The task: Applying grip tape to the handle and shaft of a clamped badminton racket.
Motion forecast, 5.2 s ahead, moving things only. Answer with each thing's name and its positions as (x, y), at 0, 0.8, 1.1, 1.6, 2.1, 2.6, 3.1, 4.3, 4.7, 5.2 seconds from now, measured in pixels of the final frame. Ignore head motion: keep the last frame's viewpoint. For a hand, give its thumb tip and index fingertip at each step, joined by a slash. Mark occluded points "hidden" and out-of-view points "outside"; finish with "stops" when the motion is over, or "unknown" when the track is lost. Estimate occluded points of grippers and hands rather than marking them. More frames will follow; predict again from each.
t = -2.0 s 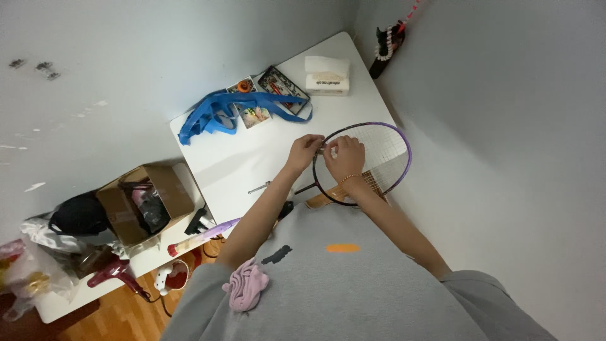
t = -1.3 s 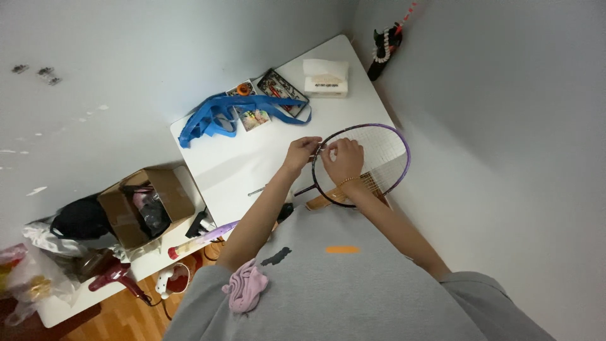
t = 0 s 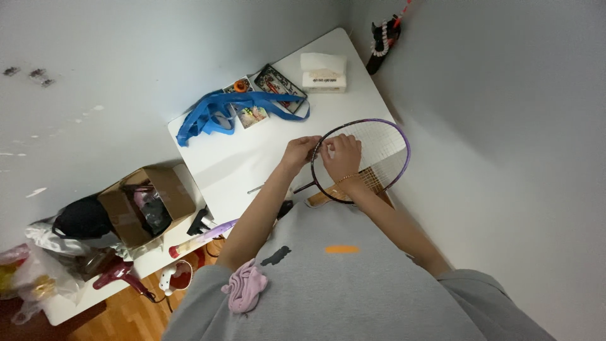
thin white racket string: (319, 149) (308, 142) (276, 190) (312, 140) (320, 121) (322, 129) stops
left hand: (315, 138)/(321, 140) (74, 203)/(79, 193) (275, 187)/(284, 184) (181, 129)/(189, 127) (296, 134)/(309, 122) (316, 134)/(320, 133) stops
right hand: (323, 144)/(327, 146) (308, 142)/(312, 145) (260, 217)/(262, 220) (311, 142)/(316, 138) (330, 118)/(327, 121) (324, 116)/(322, 121) stops

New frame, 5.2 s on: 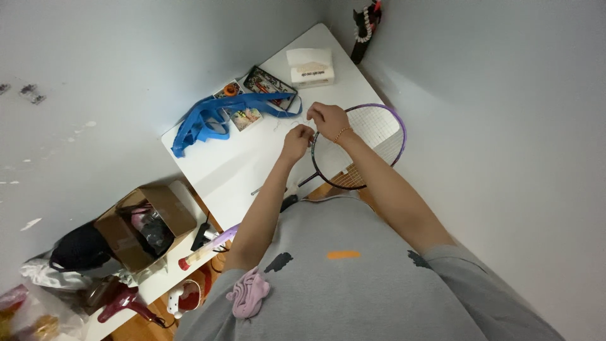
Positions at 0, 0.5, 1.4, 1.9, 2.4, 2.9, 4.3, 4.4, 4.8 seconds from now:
thin white racket string: (312, 129) (312, 129) (311, 127) (314, 127) (313, 133) (301, 170) (314, 193) stops
left hand: (310, 130)/(312, 134) (312, 129)/(314, 133) (309, 133)/(313, 132) (319, 138)/(315, 135) (315, 143)/(314, 142) (301, 173)/(301, 172) (309, 194)/(318, 194) stops
right hand: (312, 112)/(310, 117) (312, 112)/(310, 116) (311, 112)/(309, 116) (313, 115)/(312, 119) (312, 115)/(312, 120) (306, 175)/(302, 169) (313, 186)/(316, 184) stops

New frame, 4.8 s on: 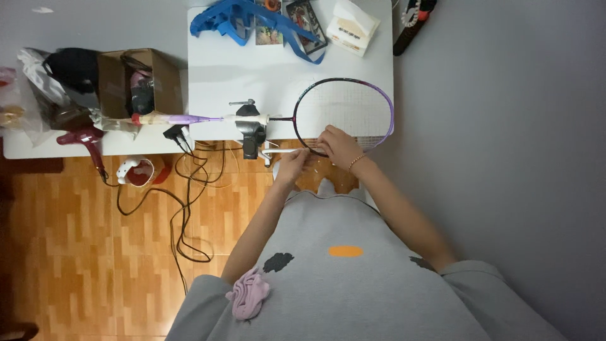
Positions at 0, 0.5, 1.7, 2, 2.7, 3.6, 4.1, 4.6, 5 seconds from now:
blue grip tape strip: (276, 19) (276, 19) (276, 19) (276, 19) (276, 19) (276, 19) (295, 19) (282, 13) (270, 17)
thin white racket string: (312, 151) (312, 152) (315, 174) (327, 176) (312, 171) (326, 166) hidden hidden hidden
left hand: (305, 149)/(313, 152) (307, 149)/(314, 154) (273, 169)/(272, 172) (325, 172)/(322, 176) (290, 176)/(294, 180) (309, 168)/(312, 162) (283, 160)/(287, 155) (230, 166)/(235, 160) (210, 160)/(215, 154)
right hand: (320, 145)/(323, 145) (318, 147)/(319, 147) (329, 177)/(329, 180) (332, 194)/(336, 192) (318, 165)/(317, 171) (378, 175)/(383, 173) (306, 37)/(311, 24) (287, 29)/(295, 8) (227, 41)/(218, 23)

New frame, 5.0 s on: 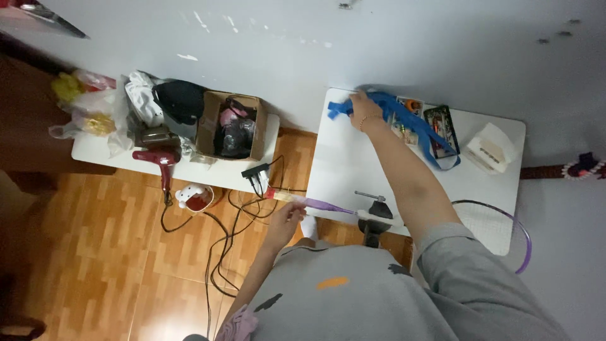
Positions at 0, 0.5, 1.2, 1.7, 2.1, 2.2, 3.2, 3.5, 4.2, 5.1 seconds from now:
blue grip tape strip: (401, 114) (385, 160) (310, 175) (257, 144) (301, 190) (305, 189) (293, 192) (291, 188) (296, 191) (307, 217)
left hand: (297, 210)/(303, 206) (307, 187)/(291, 158) (141, 201)/(155, 208) (279, 209)/(292, 210) (296, 198)/(303, 200) (295, 194)/(304, 197) (281, 197)/(282, 181) (285, 196)/(284, 174) (286, 201)/(290, 185) (278, 202)/(282, 187)
right hand: (351, 116)/(350, 99) (328, 164)/(323, 162) (414, 115)/(410, 119) (314, 100)/(309, 88) (293, 196)/(297, 192) (302, 194)/(305, 189) (291, 177)/(295, 170) (288, 173)/(292, 169) (289, 173)/(293, 167) (313, 231)/(319, 228)

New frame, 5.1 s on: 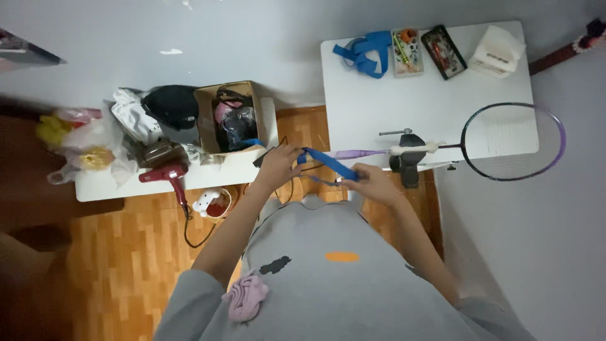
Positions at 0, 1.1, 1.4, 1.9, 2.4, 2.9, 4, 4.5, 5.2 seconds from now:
blue grip tape strip: (331, 165) (303, 162) (334, 154) (346, 205) (366, 102) (305, 86) (301, 176) (302, 173) (321, 104)
right hand: (343, 184)/(348, 180) (340, 167)/(369, 150) (352, 166)/(384, 153) (365, 243)/(364, 247) (353, 115)/(383, 93) (309, 171)/(310, 173) (303, 179)/(296, 183) (303, 165)/(298, 169) (350, 23)/(332, 31)

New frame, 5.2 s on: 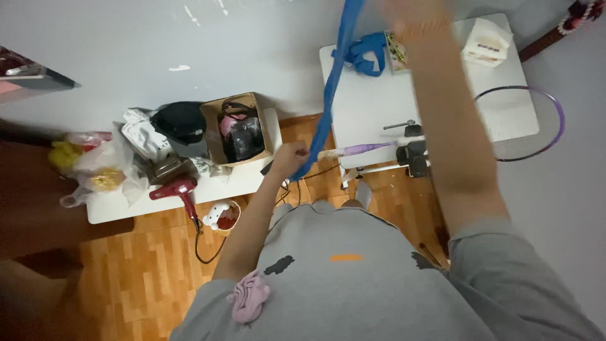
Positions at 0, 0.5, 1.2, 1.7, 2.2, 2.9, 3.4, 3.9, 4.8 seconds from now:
blue grip tape strip: (329, 95) (319, 78) (309, 182) (331, 97) (333, 87) (316, 156) (316, 160) (343, 91) (317, 153)
left hand: (309, 156)/(306, 153) (315, 156)/(313, 152) (309, 170)/(310, 155) (315, 152)/(312, 152) (320, 153)/(314, 150) (324, 151)/(314, 151) (310, 164)/(312, 151) (325, 155)/(322, 150) (326, 163)/(327, 147)
right hand: (355, 10)/(337, 21) (332, 87)/(334, 89) (313, 186)/(305, 189) (335, 60)/(327, 62) unknown

